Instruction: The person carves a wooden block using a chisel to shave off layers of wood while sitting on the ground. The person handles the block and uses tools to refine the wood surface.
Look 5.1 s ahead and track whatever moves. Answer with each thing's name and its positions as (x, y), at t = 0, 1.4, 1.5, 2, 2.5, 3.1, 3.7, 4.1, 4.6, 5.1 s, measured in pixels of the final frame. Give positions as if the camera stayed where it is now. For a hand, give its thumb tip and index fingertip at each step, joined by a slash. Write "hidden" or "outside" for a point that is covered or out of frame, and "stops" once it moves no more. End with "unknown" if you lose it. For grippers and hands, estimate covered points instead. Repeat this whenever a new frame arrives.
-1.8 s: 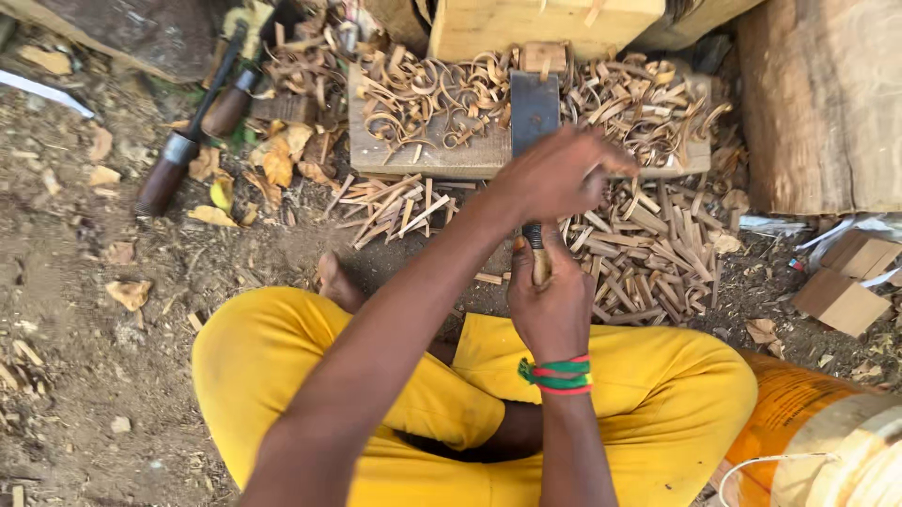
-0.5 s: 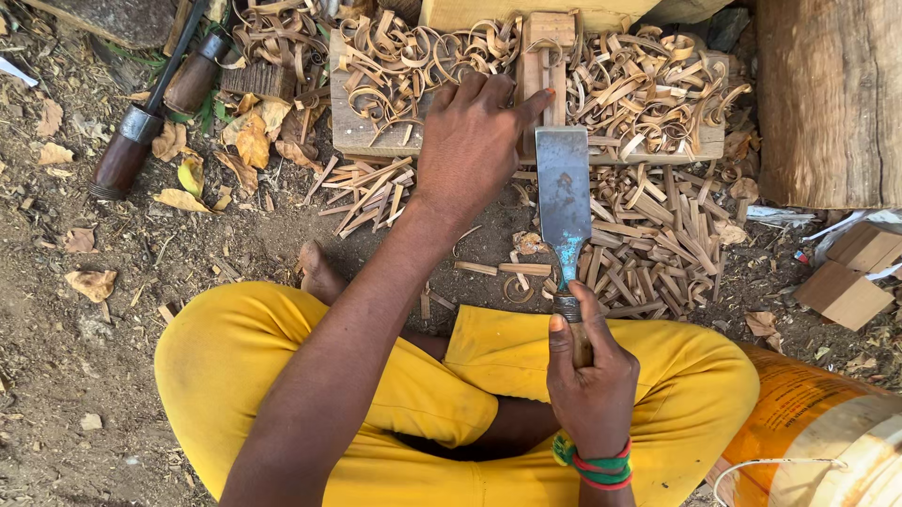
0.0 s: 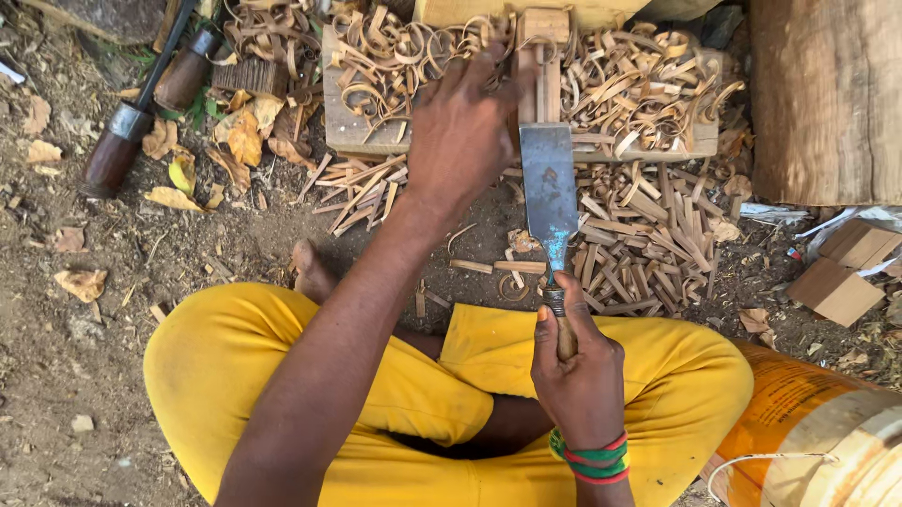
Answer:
wide flat chisel with wooden handle: (554, 237) (626, 224) (631, 232) (581, 235) (566, 237) (557, 238) (552, 219) (549, 162) (567, 242) (549, 239)
left hand: (499, 113)/(531, 70) (487, 100)/(516, 70) (501, 105)/(529, 81) (487, 146)/(531, 107) (510, 137)/(531, 108) (491, 128)/(532, 102) (526, 186)/(533, 164) (524, 146)/(539, 101) (500, 132)/(539, 100) (496, 136)/(536, 100)
right hand: (544, 311)/(559, 275) (613, 286)/(616, 240) (616, 290)/(620, 252) (567, 309)/(583, 274) (545, 314)/(571, 276) (540, 318)/(563, 278) (528, 296)/(546, 247) (519, 243)/(540, 192) (553, 319)/(573, 279) (532, 318)/(552, 278)

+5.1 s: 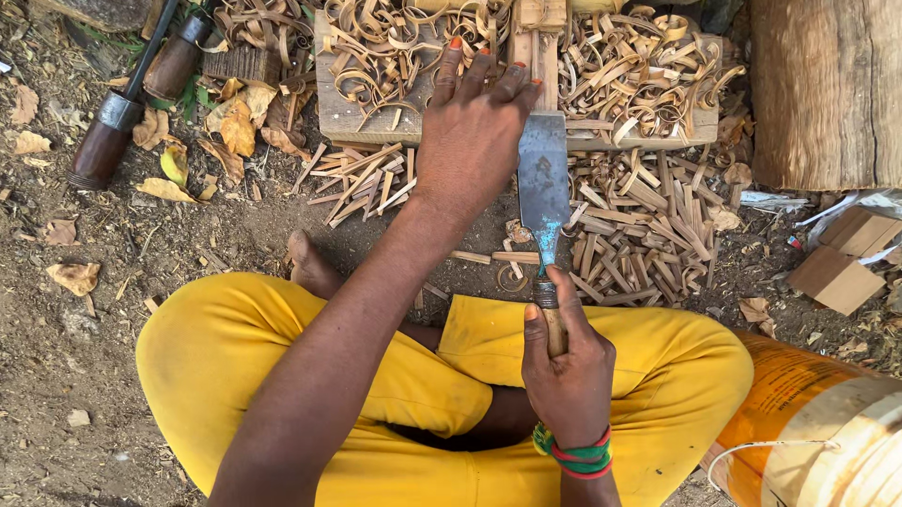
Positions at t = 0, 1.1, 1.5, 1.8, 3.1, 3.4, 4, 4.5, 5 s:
wide flat chisel with wooden handle: (547, 228) (538, 146) (587, 200) (579, 230) (549, 225) (543, 233) (541, 228) (550, 226) (554, 202)
left hand: (493, 126)/(533, 88) (531, 127)/(534, 86) (508, 122)/(543, 82) (504, 128)/(536, 91) (492, 118)/(531, 87) (489, 118)/(531, 87) (492, 115)/(532, 89) (496, 114)/(531, 85) (500, 107)/(537, 82)
right hand: (530, 308)/(550, 268) (517, 236)/(538, 187) (556, 263)/(575, 223) (559, 302)/(579, 265) (535, 305)/(556, 267) (533, 310)/(552, 270) (529, 310)/(549, 271) (545, 301)/(560, 269) (551, 285)/(565, 251)

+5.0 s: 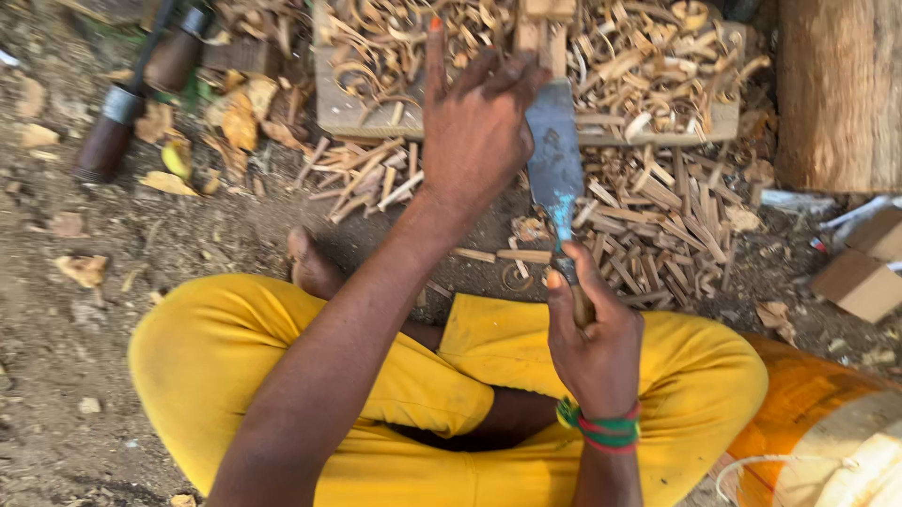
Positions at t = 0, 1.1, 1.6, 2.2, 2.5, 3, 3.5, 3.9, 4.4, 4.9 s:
wide flat chisel with wooden handle: (561, 201) (557, 229) (557, 225) (553, 223) (549, 179) (546, 144) (581, 232) (566, 227) (564, 230) (557, 224)
left hand: (507, 101)/(545, 75) (505, 114)/(541, 74) (505, 106)/(542, 75) (559, 227)/(566, 167) (551, 172)/(564, 118) (524, 139)/(562, 94) (502, 122)/(546, 88) (523, 111)/(534, 87) (532, 109)/(541, 80) (491, 113)/(541, 79)
right hand: (556, 287)/(571, 252) (548, 309)/(566, 274) (549, 304)/(566, 268) (544, 297)/(563, 261) (535, 264)/(557, 227) (535, 215)/(559, 171) (559, 304)/(576, 268) (542, 297)/(568, 263) (539, 303)/(570, 263) (539, 304)/(565, 268)

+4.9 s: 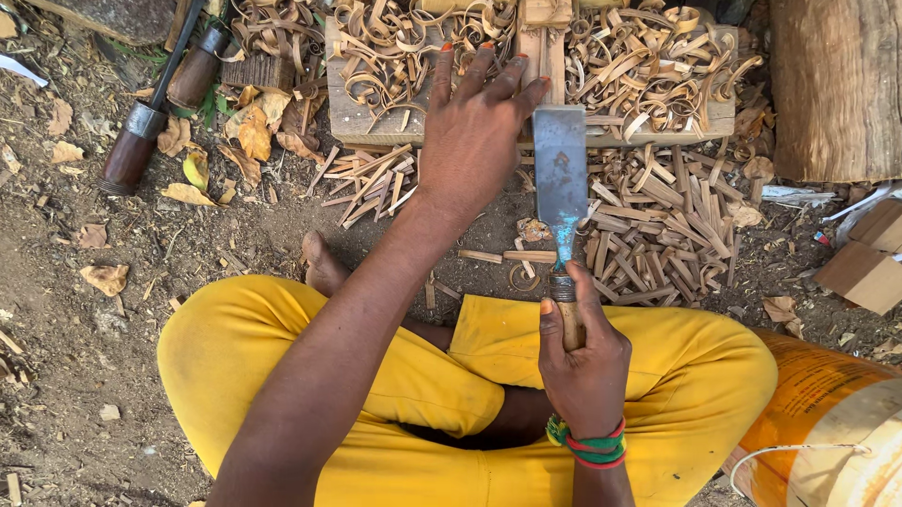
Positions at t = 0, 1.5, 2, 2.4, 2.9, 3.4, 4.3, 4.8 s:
wide flat chisel with wooden handle: (562, 223) (597, 208) (566, 226) (564, 219) (560, 217) (605, 240) (724, 276) (733, 271)
left hand: (494, 119)/(542, 85) (549, 128)/(552, 92) (501, 110)/(543, 83) (533, 82)/(533, 89) (436, 148)/(422, 140) (394, 122)/(380, 117) (512, 201)/(509, 196) (576, 242)/(597, 224)
right hand: (547, 301)/(571, 265) (570, 279)/(590, 238) (543, 296)/(566, 260) (538, 289)/(560, 253) (533, 287)/(559, 243) (577, 299)/(603, 255) (696, 337)/(741, 313) (698, 327)/(749, 306)

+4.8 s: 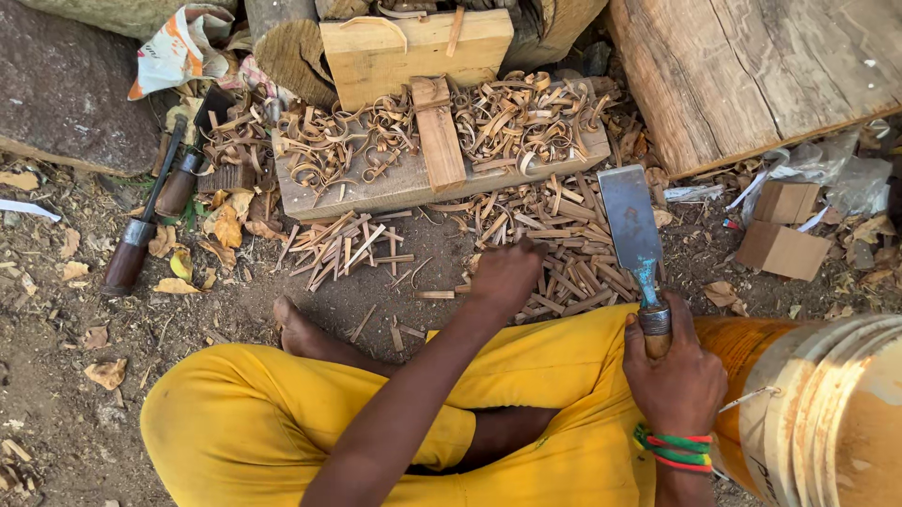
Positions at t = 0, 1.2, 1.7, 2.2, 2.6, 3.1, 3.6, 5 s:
small wood strip: hidden hidden hidden hidden hidden hidden (553, 268) (437, 174)
left hand: (520, 271)/(535, 252) (483, 262)/(494, 261) (478, 323)/(483, 326) (477, 319)/(486, 314) (512, 277)/(514, 274) (519, 287)/(535, 271) (530, 276)/(537, 267) (442, 184)/(442, 160)

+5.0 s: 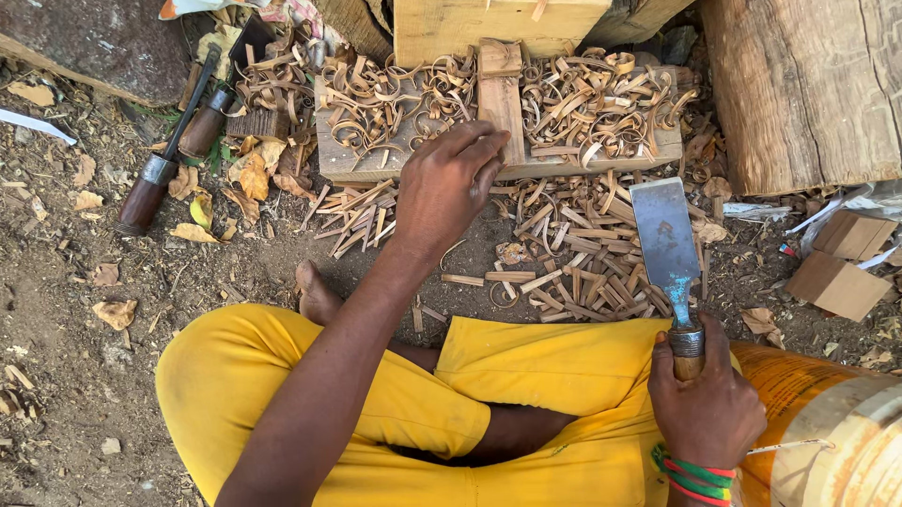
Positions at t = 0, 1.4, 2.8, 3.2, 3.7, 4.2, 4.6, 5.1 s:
wide flat chisel with wooden handle: (676, 282) (675, 289) (670, 288) (668, 286) (570, 261) (545, 270) (525, 256) (525, 239)
small wood strip: (493, 152) (478, 124) (497, 106) (500, 102) (488, 111) (494, 102) (496, 100) (500, 106)
left hand: (497, 164)/(502, 138) (497, 128)/(481, 101) (496, 160)/(499, 129) (478, 163)/(497, 120) (481, 151)/(503, 129) (486, 145)/(496, 126) (494, 144)/(495, 120) (496, 144)/(488, 126)
right hand: (660, 338)/(703, 315) (659, 340)/(705, 317) (658, 342)/(701, 319) (650, 345)/(692, 319) (549, 325)/(571, 290) (561, 323)/(533, 308) (539, 303)/(532, 261) (533, 290)/(532, 248)

